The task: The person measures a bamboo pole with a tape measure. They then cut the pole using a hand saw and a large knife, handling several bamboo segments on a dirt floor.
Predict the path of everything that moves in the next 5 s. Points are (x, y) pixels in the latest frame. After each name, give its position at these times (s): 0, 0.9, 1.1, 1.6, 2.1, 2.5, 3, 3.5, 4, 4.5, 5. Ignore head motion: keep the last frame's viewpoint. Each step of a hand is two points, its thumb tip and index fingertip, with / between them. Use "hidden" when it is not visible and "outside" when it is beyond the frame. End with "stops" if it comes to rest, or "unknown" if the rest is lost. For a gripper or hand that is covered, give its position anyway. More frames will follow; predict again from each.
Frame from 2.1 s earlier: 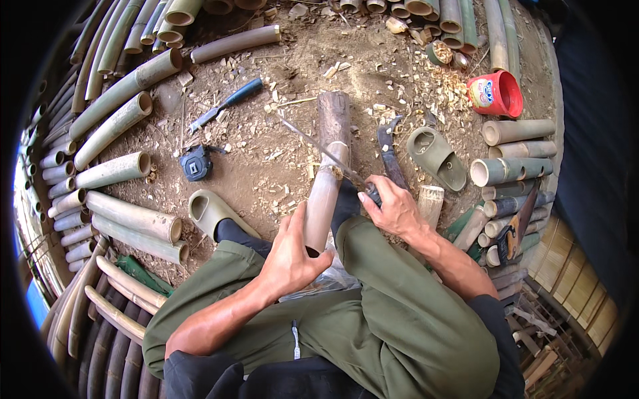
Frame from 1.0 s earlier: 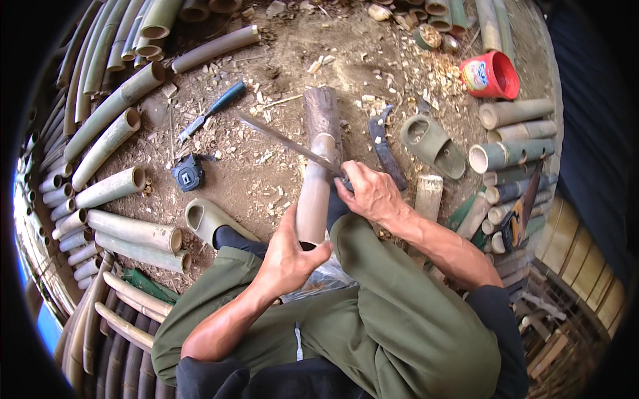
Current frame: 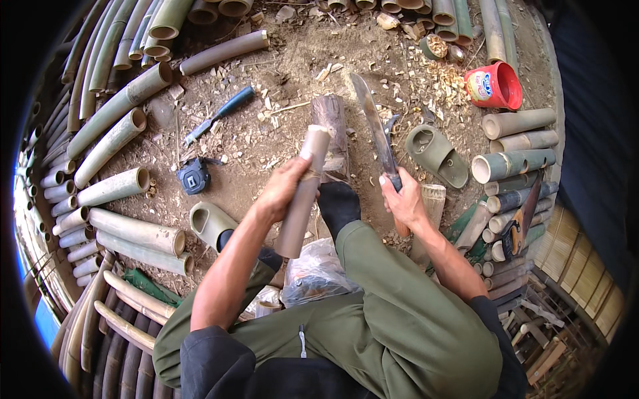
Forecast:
short brown bamboo segment: (304, 192) (275, 175) (290, 168) (284, 166) (286, 166) (288, 171) (289, 175) (288, 176) (286, 173) (284, 176) (289, 173)
large straight machete: (379, 145) (376, 147) (352, 138) (317, 131) (338, 142) (326, 131) (331, 139) (317, 118) (332, 127) (318, 104) (353, 157)
left hand: (308, 156)/(313, 170) (248, 207)/(241, 177) (272, 199)/(260, 166) (271, 183)/(251, 172) (269, 185)/(250, 169) (268, 195)/(262, 164) (277, 194)/(260, 181) (274, 204)/(263, 184) (266, 198)/(267, 167) (269, 205)/(262, 179) (268, 200)/(265, 171)
right hand: (381, 180)/(385, 179) (386, 185)/(395, 169) (375, 180)/(382, 165) (346, 181)/(355, 161) (359, 170)/(368, 162) (352, 170)/(362, 158) (356, 175)/(364, 164) (342, 167)/(353, 151) (349, 168)/(359, 153) (345, 169)/(353, 150) (353, 171)/(362, 157)

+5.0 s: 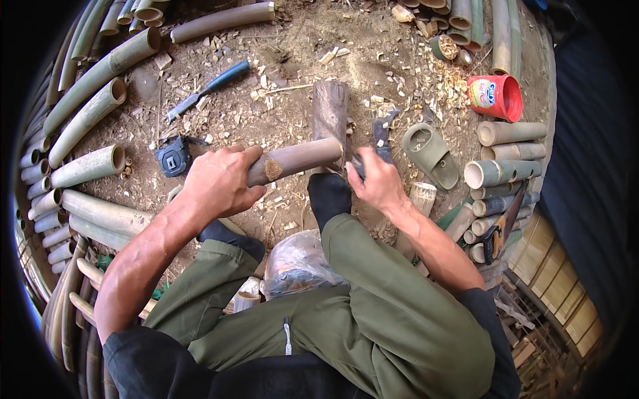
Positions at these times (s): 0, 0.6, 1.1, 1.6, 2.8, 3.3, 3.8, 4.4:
short brown bamboo segment: (282, 163) (279, 174) (277, 162) (275, 163) (279, 166) (284, 170) (298, 193) (296, 197)
large straight machete: (349, 150) (333, 137) (324, 121) (337, 91) (336, 130) (341, 115) (273, 224) (292, 177)
left hand: (256, 191)/(254, 158) (262, 204)/(251, 176) (256, 190)/(250, 162) (254, 190)/(249, 159) (253, 193)/(254, 154) (268, 203)/(254, 169) (276, 206)/(307, 208) (273, 211)/(299, 212)
right hand: (349, 164)/(359, 151) (352, 167)/(361, 157) (349, 168)/(358, 157) (345, 169)/(357, 149) (358, 170)/(367, 158) (358, 162)/(368, 150) (329, 217)/(334, 207) (330, 200)/(334, 189)

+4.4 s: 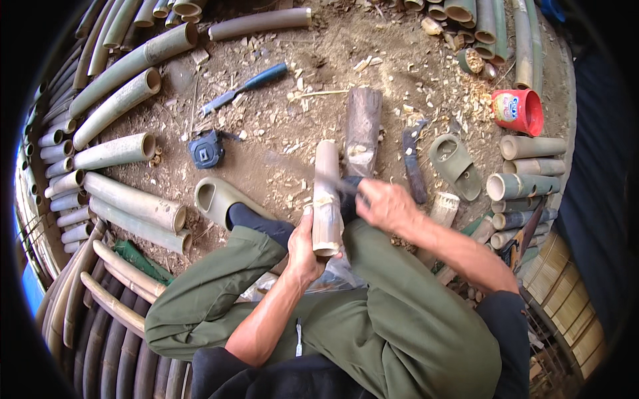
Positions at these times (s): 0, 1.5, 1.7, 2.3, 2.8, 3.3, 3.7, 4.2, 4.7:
short brown bamboo segment: (326, 198) (327, 197) (324, 199) (320, 197) (318, 199) (314, 200) (314, 201) (310, 199) (250, 57)
large straight machete: (324, 178) (321, 176) (304, 222) (313, 186) (314, 184) (312, 196) (309, 171) (302, 166) (441, 152)
left hand: (304, 209)/(329, 212) (304, 205)/(334, 212) (302, 205)/(333, 211) (298, 206)/(329, 214) (289, 205)/(322, 209) (288, 201)/(321, 209) (290, 204)/(322, 209) (286, 203)/(313, 209) (170, 111)/(231, 93)
right hand: (360, 202)/(364, 192) (359, 203)/(364, 194) (353, 221)/(357, 211) (351, 208)/(358, 199) (347, 214)/(349, 201) (344, 213)/(349, 203) (343, 206)/(347, 197) (338, 207)/(341, 195) (424, 196)/(427, 193)

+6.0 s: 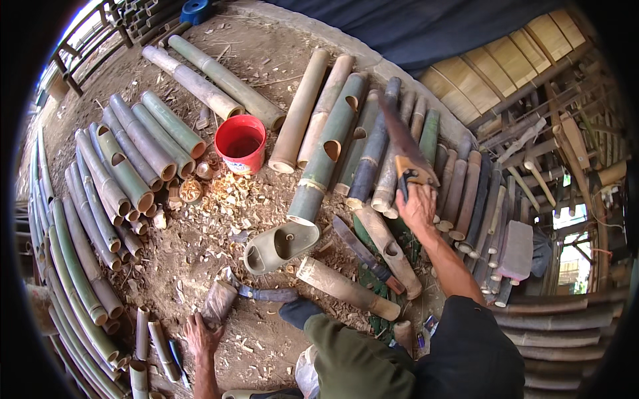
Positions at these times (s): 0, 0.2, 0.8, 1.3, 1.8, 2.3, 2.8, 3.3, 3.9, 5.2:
hand saw with orange and black handle: (406, 152) (451, 168) (443, 180) stops
long brown bamboo pole: hidden hidden hidden (343, 150) (327, 236) (172, 295) (194, 329) (191, 333) (206, 341) (209, 332)
long slimmer brown bamboo pole: (414, 130) (414, 130) (414, 130) (414, 130) (414, 130) (414, 130) (441, 165) (425, 199) (200, 304) (193, 350)
left hand: (225, 331)/(200, 313) (219, 329)/(194, 307) (218, 336)/(191, 314) (221, 333)/(197, 318) (333, 267)/(320, 261) (243, 362)/(218, 347) (257, 369)/(249, 362) (257, 362)/(251, 357) (258, 358)/(248, 356) (278, 349)/(252, 354)
right hand: (399, 192)/(410, 187) (435, 189)/(444, 189) (356, 203)/(356, 181) (349, 188)/(358, 166) (305, 341)/(301, 333) (380, 206)/(384, 182) (404, 179)/(411, 163) (385, 182)/(366, 186) (252, 270)/(245, 241) (241, 334)/(234, 327)

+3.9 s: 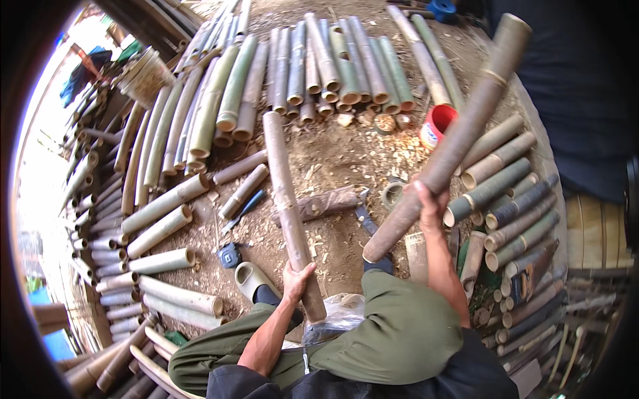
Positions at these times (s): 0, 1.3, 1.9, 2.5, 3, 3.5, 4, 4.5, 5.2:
long brown bamboo pole: (291, 217) (298, 215) stops
long slimmer brown bamboo pole: (455, 145) (313, 204) (316, 210) (319, 210) (317, 212) (317, 201) stops
dark hooked knife: (366, 217) (366, 217) (368, 219) (452, 206) (403, 214) (333, 217) (336, 216) (346, 217) (411, 172)
left hand: (314, 265)/(304, 258) (335, 273)/(307, 261) (335, 271)/(309, 258) (335, 265)/(309, 254) (335, 268)/(307, 256) (338, 275)/(309, 264) stops
right hand: (419, 189)/(421, 174) (328, 237)/(321, 230) (376, 240)/(380, 224) (442, 226)/(443, 211) (398, 232)/(394, 217) (332, 220)/(335, 216) (338, 218)/(342, 214) (343, 219)/(348, 214) (386, 181)/(385, 164)

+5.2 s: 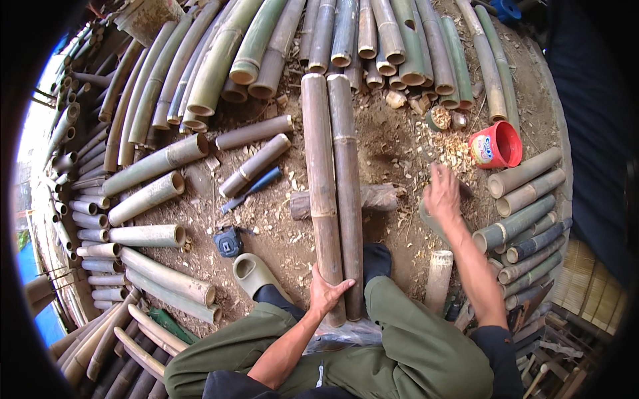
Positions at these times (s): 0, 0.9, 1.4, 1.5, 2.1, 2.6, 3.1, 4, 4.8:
short brown bamboo segment: (255, 165) (255, 165) (255, 165) (255, 165) (255, 165) (255, 165) (255, 165) (261, 162) (304, 209)
large straight machete: (474, 293) (474, 293) (474, 293) (474, 293) (474, 293) (462, 294) (509, 304) (499, 191) (377, 204)
long brown bamboo pole: (323, 201) (351, 191) (347, 197) (346, 203) (342, 159) (346, 159) (349, 165) (350, 159) (350, 159)
long slimmer brown bamboo pole: (347, 195) (472, 134) stops
dark hooked knife: (454, 184) (442, 177) stops
left hand: (354, 281)/(321, 259) (360, 267)/(349, 253) (360, 270)/(346, 252) (362, 270)/(348, 253) (361, 210)/(332, 205) (365, 215)/(332, 206) (366, 217)/(338, 212) (247, 189)/(229, 168) (289, 223)/(314, 199)
right hand: (429, 187)/(433, 169) (461, 162)/(484, 148) (436, 225)/(450, 205) (428, 260)/(441, 242) (421, 312)/(435, 298) (442, 310)/(454, 307) (477, 327)/(484, 324) (486, 236)/(499, 224) (326, 245)/(323, 225)

